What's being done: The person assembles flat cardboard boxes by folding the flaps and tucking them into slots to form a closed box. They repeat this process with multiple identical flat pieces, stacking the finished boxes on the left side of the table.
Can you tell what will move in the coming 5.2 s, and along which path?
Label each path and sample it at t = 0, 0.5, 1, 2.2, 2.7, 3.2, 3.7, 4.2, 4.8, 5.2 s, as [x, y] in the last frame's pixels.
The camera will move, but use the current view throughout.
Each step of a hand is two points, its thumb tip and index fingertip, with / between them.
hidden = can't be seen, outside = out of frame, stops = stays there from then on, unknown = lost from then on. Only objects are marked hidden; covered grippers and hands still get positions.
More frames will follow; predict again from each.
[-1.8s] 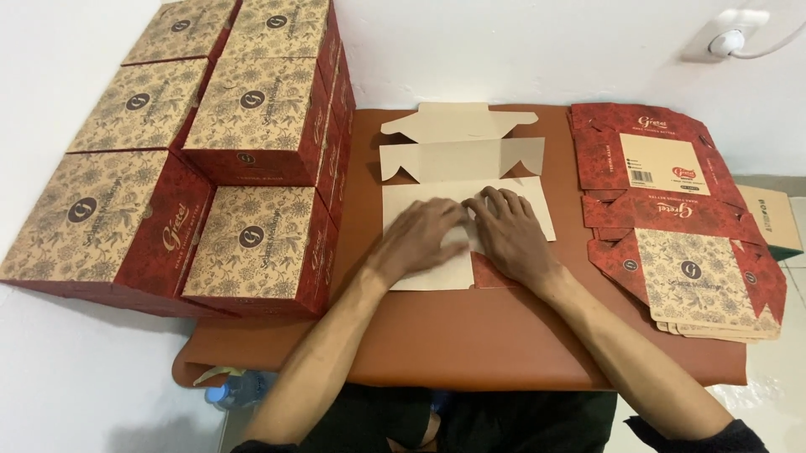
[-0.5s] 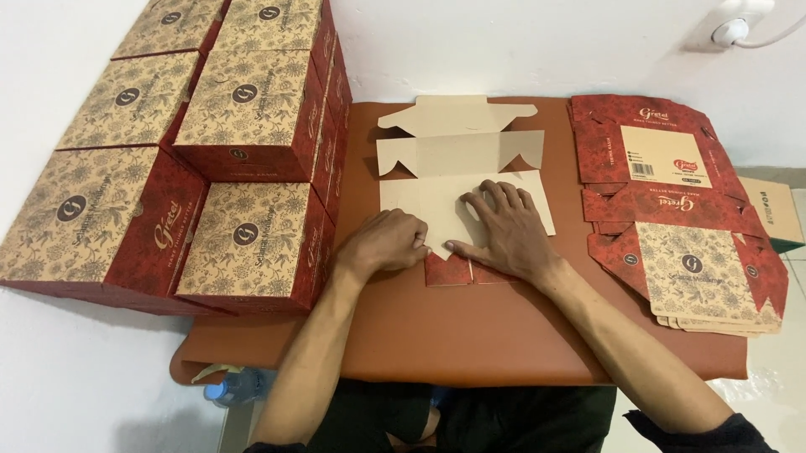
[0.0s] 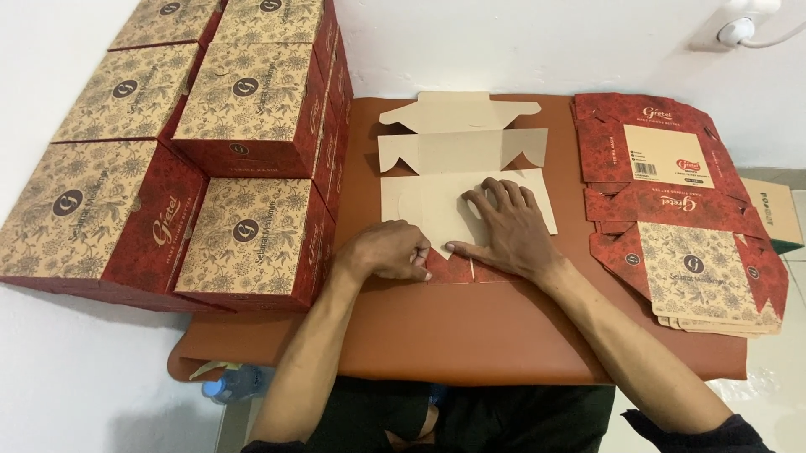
left hand: [421, 277]/[410, 271] [481, 241]/[474, 210] [460, 303]/[457, 246] [463, 221]/[474, 185] [464, 224]/[465, 186] [467, 225]/[464, 188] [470, 225]/[463, 200] [486, 291]/[468, 267] [501, 268]/[489, 231] [483, 243]/[477, 200]
right hand: [449, 246]/[467, 199] [490, 198]/[477, 204] [504, 257]/[498, 227] [489, 208]/[483, 174] [466, 217]/[466, 183] [469, 218]/[465, 189] [491, 200]/[484, 183] [547, 160]/[541, 175] [543, 161]/[529, 144] [504, 199]/[495, 194]

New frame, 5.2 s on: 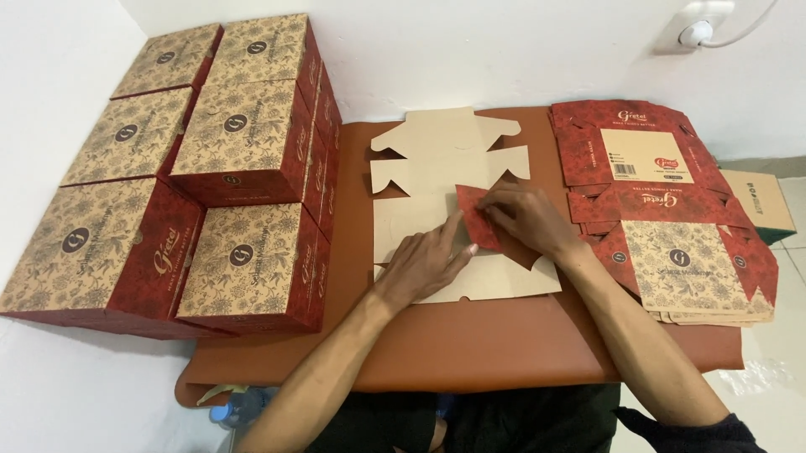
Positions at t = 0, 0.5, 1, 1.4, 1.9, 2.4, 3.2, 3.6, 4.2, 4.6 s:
left hand: [470, 251]/[462, 211] [463, 260]/[456, 242] [461, 260]/[455, 241] [461, 258]/[451, 246] [437, 239]/[438, 220] [399, 227]/[396, 194] [390, 205]/[393, 180] [391, 180]/[386, 172] [416, 206]/[420, 187] [413, 203]/[415, 201]
right hand: [489, 207]/[480, 203] [491, 199]/[486, 197] [495, 225]/[496, 220] [493, 240]/[495, 225] [484, 226]/[486, 215] [472, 225]/[475, 211] [470, 235]/[465, 216] [467, 237]/[465, 218] [467, 234]/[452, 208] [469, 234]/[451, 228]

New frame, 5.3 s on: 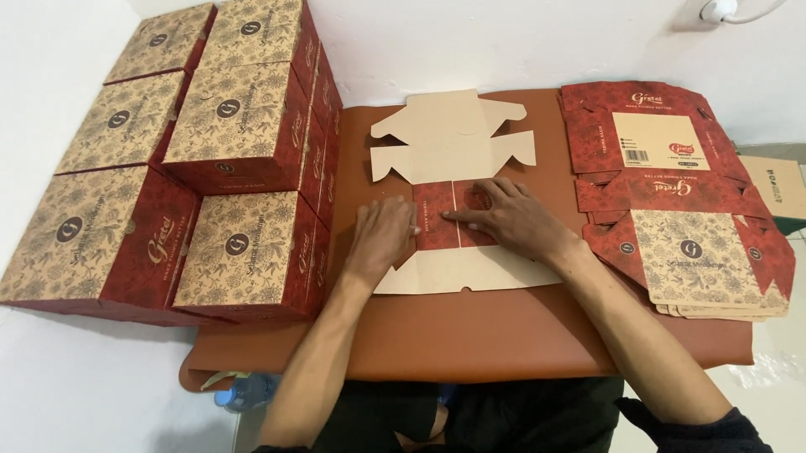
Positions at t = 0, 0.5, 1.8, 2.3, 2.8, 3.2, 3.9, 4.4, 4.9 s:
red and tan floral cardboard box: [456, 199] [453, 197] [494, 167] [499, 164] [493, 173] [493, 175] [492, 175] [495, 176] [475, 165]
left hand: [408, 234]/[405, 241] [430, 253]/[410, 206] [424, 236]/[455, 212] [440, 253]/[446, 247] [448, 212]/[450, 200] [453, 208]/[449, 202] [449, 214]/[448, 198] [459, 223]/[457, 202] [433, 203]/[430, 184]
right hand: [469, 224]/[452, 217] [473, 207]/[460, 179] [518, 199]/[505, 158] [502, 186]/[506, 182] [468, 207]/[469, 202] [465, 209]/[463, 201] [467, 215]/[467, 204] [472, 218]/[467, 208] [523, 265]/[509, 198]

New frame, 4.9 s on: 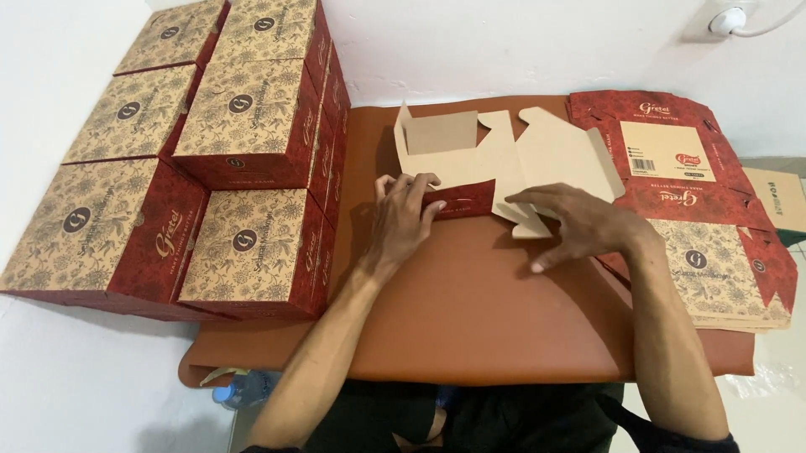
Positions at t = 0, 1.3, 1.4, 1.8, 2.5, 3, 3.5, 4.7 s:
red and tan floral cardboard box: [485, 169] [478, 167] [479, 166] [455, 166] [476, 195] [468, 178] [470, 175] [471, 172]
left hand: [440, 206]/[439, 186] [454, 219]/[456, 199] [453, 220]/[455, 199] [461, 220]/[462, 199] [420, 205]/[456, 200] [432, 218]/[436, 212] [445, 225]/[441, 217] [450, 231]/[459, 192]
right hand: [531, 270]/[518, 203] [480, 217]/[488, 205] [479, 219]/[488, 206] [493, 205]/[489, 194] [539, 174]/[526, 157] [449, 258]/[455, 244] [474, 214]/[489, 218] [468, 223]/[485, 222]

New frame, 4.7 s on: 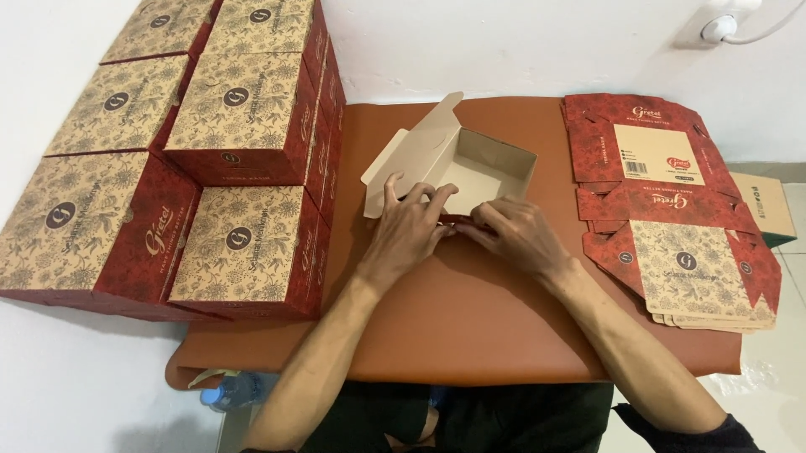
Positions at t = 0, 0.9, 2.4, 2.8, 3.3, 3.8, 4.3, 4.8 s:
red and tan floral cardboard box: [469, 172] [475, 166] [468, 223] [470, 222] [470, 195] [462, 192] [462, 187] [464, 197]
left hand: [446, 231]/[455, 192] [436, 221]/[444, 206] [408, 192]/[430, 196] [401, 186]/[383, 161] [389, 171]/[377, 151] [407, 179]/[406, 144] [409, 202]/[416, 155] [433, 231]/[430, 159]
right hand: [464, 224]/[482, 222] [479, 219]/[489, 197] [543, 164]/[534, 157] [537, 162]/[543, 162] [547, 159]/[556, 156] [521, 176]/[533, 152] [512, 193]/[511, 158] [503, 221]/[495, 166]

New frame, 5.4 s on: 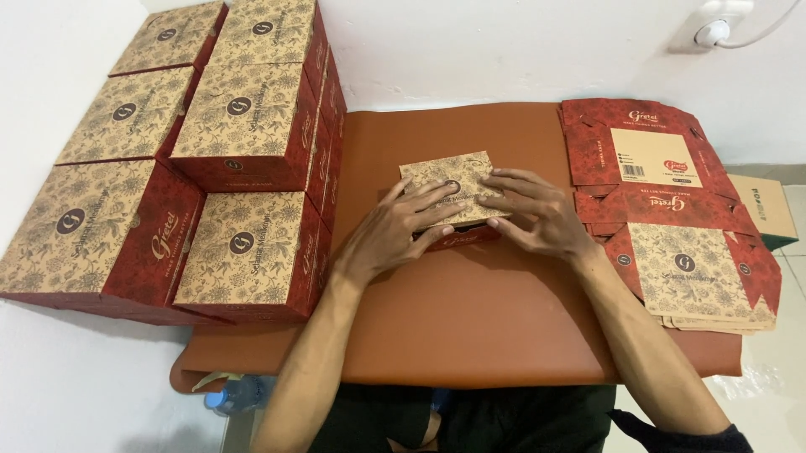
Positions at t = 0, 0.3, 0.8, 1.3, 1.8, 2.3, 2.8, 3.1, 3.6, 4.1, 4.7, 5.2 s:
red and tan floral cardboard box: [452, 198] [452, 197] [453, 198] [460, 186] [456, 188] [224, 234] stops
left hand: [452, 231]/[469, 207] [447, 226]/[465, 211] [444, 229]/[457, 212] [453, 240]/[423, 163] [468, 257]/[412, 184] [280, 291]/[144, 288] [353, 305]/[329, 266] [386, 311]/[373, 277] [448, 248]/[445, 231] [458, 223]/[445, 223] stops
right hand: [487, 221]/[481, 204] [487, 224]/[482, 206] [467, 236]/[464, 215] [478, 214]/[475, 199] [536, 192]/[530, 144] [519, 190]/[516, 152] [512, 188]/[511, 154] [509, 188]/[516, 154] [562, 178]/[589, 154] [569, 165]/[595, 161] [570, 167]/[598, 159] [581, 166]/[599, 172]

